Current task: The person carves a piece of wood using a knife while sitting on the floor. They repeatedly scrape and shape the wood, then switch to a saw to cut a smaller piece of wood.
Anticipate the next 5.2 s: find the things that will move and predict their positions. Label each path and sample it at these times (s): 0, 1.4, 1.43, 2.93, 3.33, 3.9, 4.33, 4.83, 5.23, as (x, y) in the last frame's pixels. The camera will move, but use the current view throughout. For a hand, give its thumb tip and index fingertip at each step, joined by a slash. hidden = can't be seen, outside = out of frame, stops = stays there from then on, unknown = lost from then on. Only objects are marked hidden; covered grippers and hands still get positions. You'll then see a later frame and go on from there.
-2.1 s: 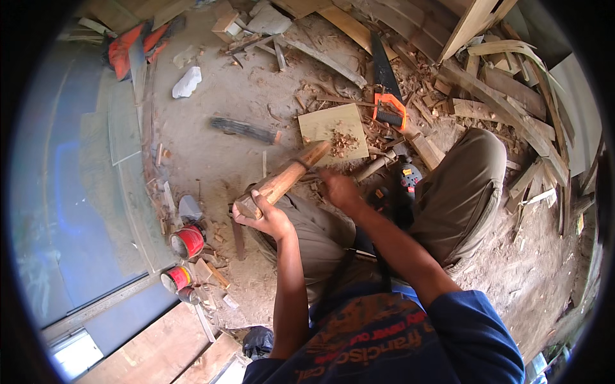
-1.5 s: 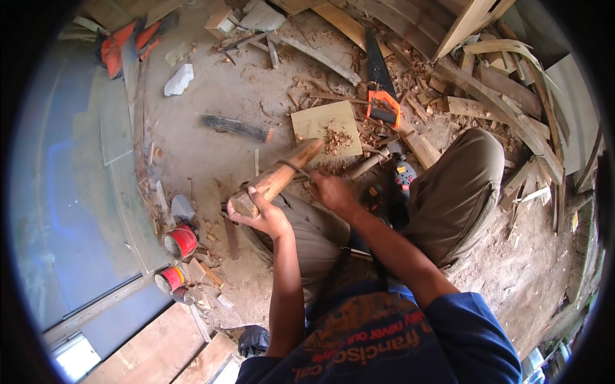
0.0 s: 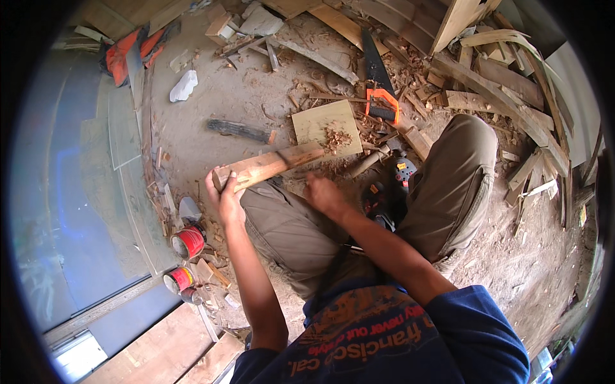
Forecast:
light brown wooden stick: (269, 165) (276, 181) (276, 179) (275, 173) (273, 175) (274, 174) (277, 172) (273, 174) (269, 168)
long knife with wooden handle: (292, 167) (301, 167) (301, 165) (310, 162) (318, 161) (303, 164) (299, 172) (331, 159) (309, 161)
left hand: (233, 174)/(217, 166) (251, 195)/(233, 195) (251, 195)/(232, 194) (251, 188)/(233, 188) (248, 193)/(230, 191) (247, 192)/(229, 191) (249, 190)/(230, 189) (247, 189)/(229, 188) (229, 180)/(213, 182)
right hand: (309, 190)/(307, 179) (320, 183)/(320, 175) (318, 185)/(319, 177) (324, 181)/(325, 173) (323, 178)/(323, 172) (322, 182)/(320, 173) (322, 179)/(322, 172) (342, 179)/(343, 174) (324, 183)/(326, 178)

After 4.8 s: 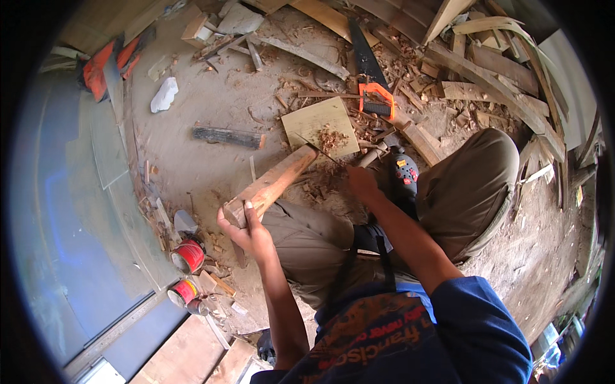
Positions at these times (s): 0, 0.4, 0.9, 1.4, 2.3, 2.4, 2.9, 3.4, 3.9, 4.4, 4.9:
light brown wooden stick: (272, 183) (267, 176) (266, 179) (273, 177) (269, 175) (274, 169) (272, 176) (268, 177) (270, 173) (269, 172) (260, 175)
long knife with wooden handle: (329, 156) (307, 161) (278, 178) (299, 159) (329, 152) (331, 151) (266, 182) (318, 156) (311, 156) (325, 156) (331, 151)
left hand: (246, 203)/(226, 203) (226, 194)/(208, 197) (231, 201)/(209, 205) (237, 201)/(217, 201) (226, 203)/(211, 198) (226, 201)/(211, 199) (244, 203)/(224, 210) (245, 196)/(224, 201) (238, 198)/(218, 199) (235, 194)/(212, 194) (219, 189)/(202, 179)
right hand: (342, 177)/(343, 172) (323, 183)/(325, 177) (307, 189)/(306, 181) (316, 181)/(317, 175) (341, 175)/(346, 170) (345, 172)/(350, 169) (297, 193)/(307, 188) (325, 179)/(333, 174) (324, 182)/(335, 181) (339, 179)/(344, 180) (336, 171)/(346, 172)

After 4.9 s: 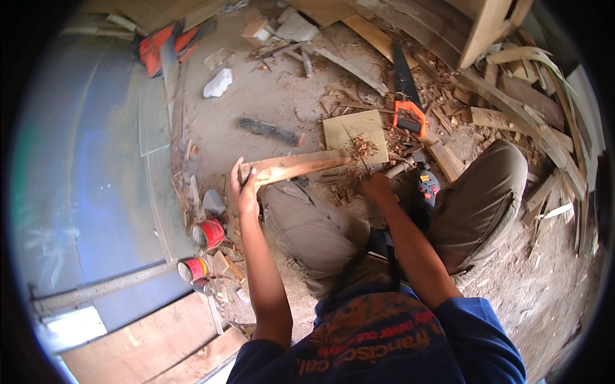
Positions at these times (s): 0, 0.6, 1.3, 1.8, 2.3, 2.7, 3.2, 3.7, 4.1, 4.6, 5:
light brown wooden stick: (293, 166) (291, 166) (307, 175) (307, 176) (309, 174) (308, 174) (309, 174) (312, 172) (311, 178) (311, 175) (313, 171)
long knife with wooden handle: (361, 160) (351, 158) (303, 190) (311, 183) (321, 176) (307, 188) (319, 180) (331, 171) (322, 179) (320, 180) (331, 168)
left hand: (254, 170)/(241, 159) (240, 166)/(246, 157) (271, 184)/(272, 179) (275, 182)/(275, 181) (276, 185)/(277, 181) (273, 186)/(272, 179) (273, 189)/(271, 181) (275, 189)/(272, 180) (279, 194)/(275, 183) (272, 191)/(272, 187) (274, 188)/(272, 186)
right hand: (363, 179)/(373, 182) (360, 186)/(369, 185) (321, 203)/(330, 199) (323, 199)/(333, 195) (331, 198)/(339, 197) (328, 201)/(336, 200) (331, 199)/(341, 198) (338, 194)/(346, 192) (339, 194)/(345, 190) (329, 198)/(337, 196) (334, 192)/(343, 193)

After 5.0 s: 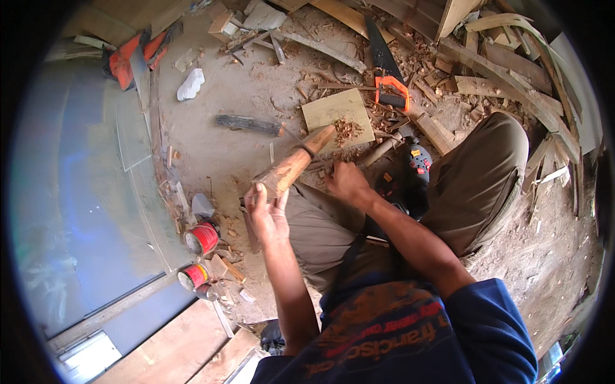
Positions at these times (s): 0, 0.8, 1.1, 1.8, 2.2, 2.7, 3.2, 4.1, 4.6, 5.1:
long knife with wooden handle: (313, 156) (290, 175) (283, 177) (296, 165) (269, 191) (295, 173) (287, 179) (309, 169) (327, 152) (355, 137)
left hand: (256, 187)/(254, 184) (252, 194)/(254, 186) (256, 194)/(256, 184) (259, 193)/(259, 178) (256, 196)/(258, 183) (263, 192)/(263, 178) (256, 192)/(257, 182) (251, 199)/(252, 191) (248, 199)/(249, 190) (244, 181)/(240, 178)
right hand: (320, 181)/(330, 180) (313, 190)/(323, 185) (310, 194)/(320, 189) (315, 189)/(324, 184) (302, 203)/(311, 196) (316, 187)/(325, 184) (311, 192)/(320, 188) (328, 180)/(338, 180) (340, 173)/(349, 170) (358, 163)/(368, 165)

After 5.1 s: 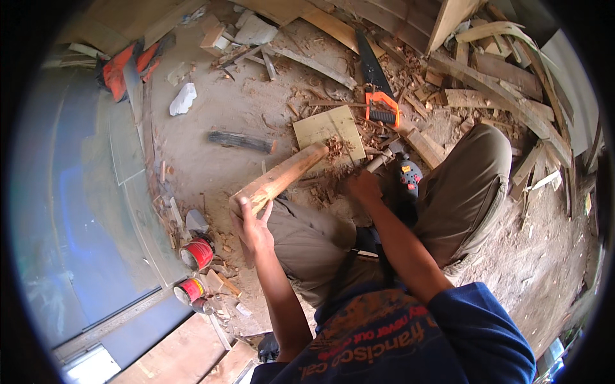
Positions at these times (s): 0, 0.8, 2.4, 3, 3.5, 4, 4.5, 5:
light brown wooden stick: (281, 177) (240, 190) (300, 172) (293, 177) (297, 178) (275, 199) (254, 215) (274, 204)
long knife with wooden handle: (347, 153) (364, 173) (375, 123) (365, 128) (366, 125) (348, 143) (349, 152) (336, 145)
left hand: (239, 201)/(234, 196) (210, 236)/(212, 230) (225, 261)/(226, 244) (216, 272)/(225, 241) (219, 277)/(232, 239) (222, 281)/(205, 248) (230, 270)/(201, 253) (239, 293)/(199, 265)
right hand: (350, 178)/(360, 180) (374, 201)/(378, 198) (382, 105)/(365, 111) (369, 101)/(356, 113) (368, 99)/(355, 113) (345, 115)/(337, 131) (341, 131)/(336, 144) (336, 129)/(321, 134)

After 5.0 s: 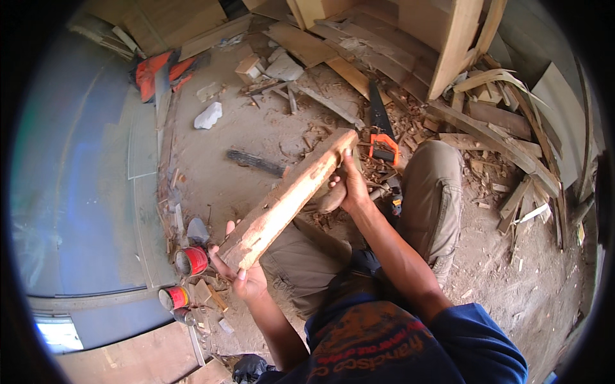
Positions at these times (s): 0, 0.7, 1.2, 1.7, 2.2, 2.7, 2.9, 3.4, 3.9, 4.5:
light brown wooden stick: (290, 199) (292, 182) (274, 175) (233, 213) (269, 193) (318, 180) (313, 175) (271, 154) (264, 159) (261, 160)
long knife with wooden handle: (348, 158) (351, 146) (372, 162) (353, 183) (352, 203) stops
left hand: (242, 272)/(211, 239) (216, 246)/(217, 223) (233, 206)/(221, 199) (197, 244)/(196, 242) (215, 234)/(221, 226) (296, 177)/(303, 179) (322, 173)/(318, 172) (272, 148)/(270, 155) (281, 153)/(262, 167) (278, 154)/(258, 169)
right hand: (349, 149)/(335, 155) (343, 158)/(339, 159) (355, 178)/(363, 179) (354, 210)/(369, 189) (368, 180)/(376, 178) (381, 177)/(375, 178) (361, 187)/(364, 184) (383, 226)/(389, 220) (393, 237)/(397, 233) (396, 244)/(401, 241)

